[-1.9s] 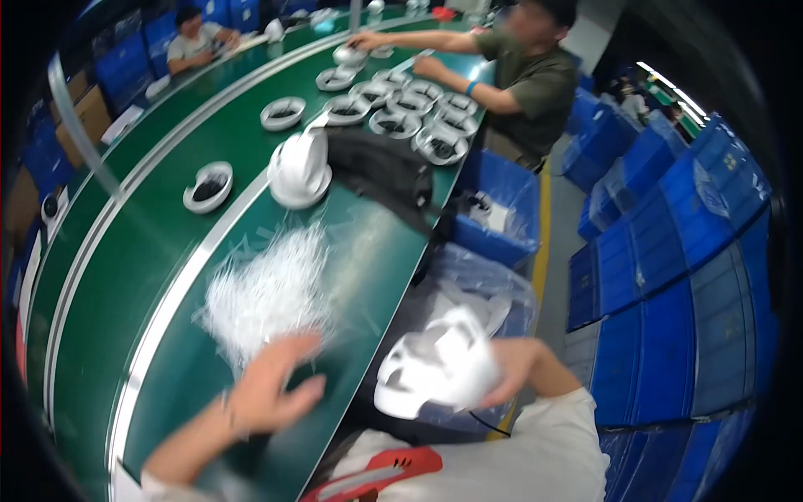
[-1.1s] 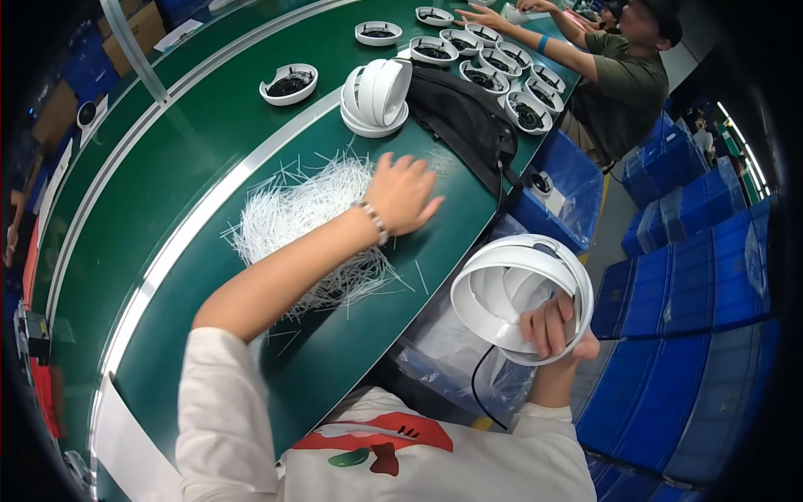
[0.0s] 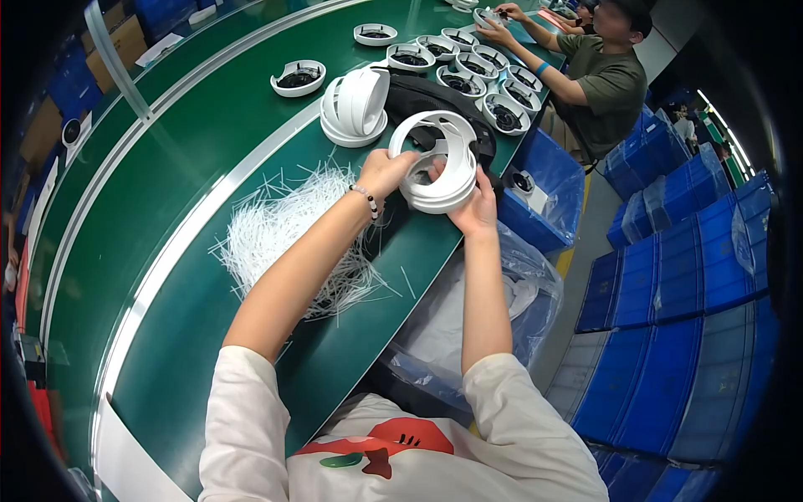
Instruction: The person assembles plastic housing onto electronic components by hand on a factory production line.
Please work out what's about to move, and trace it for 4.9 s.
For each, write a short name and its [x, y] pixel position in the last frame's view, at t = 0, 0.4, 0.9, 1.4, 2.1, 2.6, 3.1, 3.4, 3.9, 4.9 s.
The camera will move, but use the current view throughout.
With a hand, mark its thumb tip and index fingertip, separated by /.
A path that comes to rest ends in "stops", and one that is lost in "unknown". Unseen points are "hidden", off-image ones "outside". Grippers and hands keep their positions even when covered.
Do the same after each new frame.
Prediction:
stack of white plastic housing rings: hidden hidden hidden hidden [457, 271] [493, 360] [286, 135] [278, 104] [284, 115] [313, 144]
left hand: [417, 151]/[413, 162] [426, 133]/[410, 132] [340, 403]/[353, 356] [306, 403]/[321, 361] [324, 402]/[339, 357] [371, 332]/[427, 284] [199, 130]/[262, 146] [254, 204]/[243, 189] [297, 185]/[297, 166] [254, 197]/[265, 186]
right hand: [485, 169]/[455, 157] [488, 174]/[479, 167] [414, 296]/[422, 301] [363, 216]/[372, 208] [432, 293]/[443, 275] [492, 322]/[472, 281] [304, 135]/[299, 132] [294, 111]/[295, 108] [305, 118]/[304, 116] [332, 142]/[340, 122]

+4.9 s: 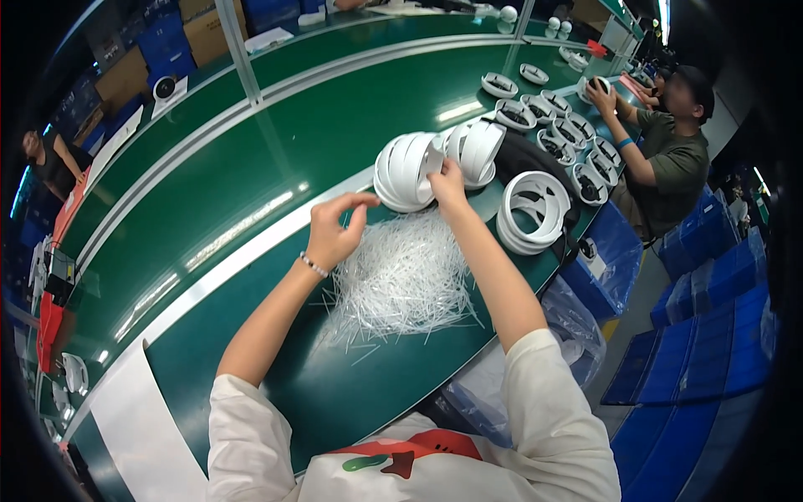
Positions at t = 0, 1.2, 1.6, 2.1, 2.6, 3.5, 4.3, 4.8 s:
white packing sheets: hidden [502, 358] [501, 362] [499, 354] [447, 385] [493, 389] [489, 389] [389, 377]
left hand: [358, 208]/[370, 201] [260, 349]/[266, 326] [271, 345]/[282, 326] [399, 396]/[418, 357] [410, 406]/[427, 387] [433, 388]/[447, 365] [443, 403]/[441, 359] [385, 433]/[378, 385]
right hand: [425, 174]/[435, 157] [483, 394]/[484, 390] [484, 392]/[486, 392] [511, 362]/[498, 338] [501, 383]/[519, 381] [471, 470]/[511, 397] [472, 406]/[463, 399] [375, 422]/[370, 410]

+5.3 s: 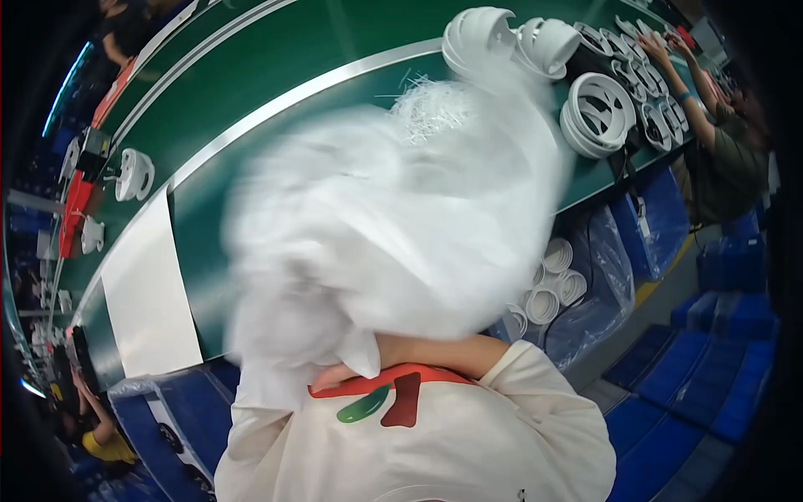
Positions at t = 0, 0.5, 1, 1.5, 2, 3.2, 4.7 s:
white packing sheets: [389, 226] [324, 237] [319, 284] [250, 279] [284, 337] outside hidden
left hand: [276, 247]/[287, 219] [194, 275]/[223, 211] [344, 339]/[344, 241] [506, 356]/[484, 333] [282, 389]/[257, 289] unknown
right hand: [324, 389]/[319, 317] [362, 325]/[339, 295] [294, 322]/[289, 303] [249, 366]/[185, 294] [266, 316]/[253, 292] [249, 495]/[229, 490] [252, 428]/[244, 423]

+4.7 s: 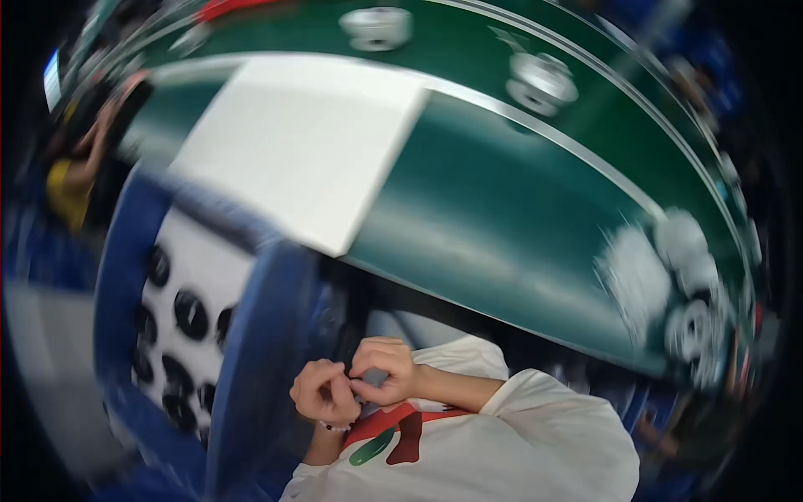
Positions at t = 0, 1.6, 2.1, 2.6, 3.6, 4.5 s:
black round electronic component: [189, 314] [189, 314] [189, 314] [188, 311] [485, 178] [522, 172]
single white plastic housing ring: hidden [699, 337] [718, 309] [742, 264] [554, 192] [528, 161]
left hand: [335, 374]/[343, 371] [368, 244]/[377, 220] [95, 310]/[88, 300] [179, 313]/[165, 310] [473, 152]/[482, 138] [499, 124]/[535, 139]
right hand: [355, 383]/[359, 376] [694, 321]/[690, 340] [690, 224]/[696, 227] [705, 275]/[715, 286] [545, 212]/[577, 169] [505, 200]/[580, 147]

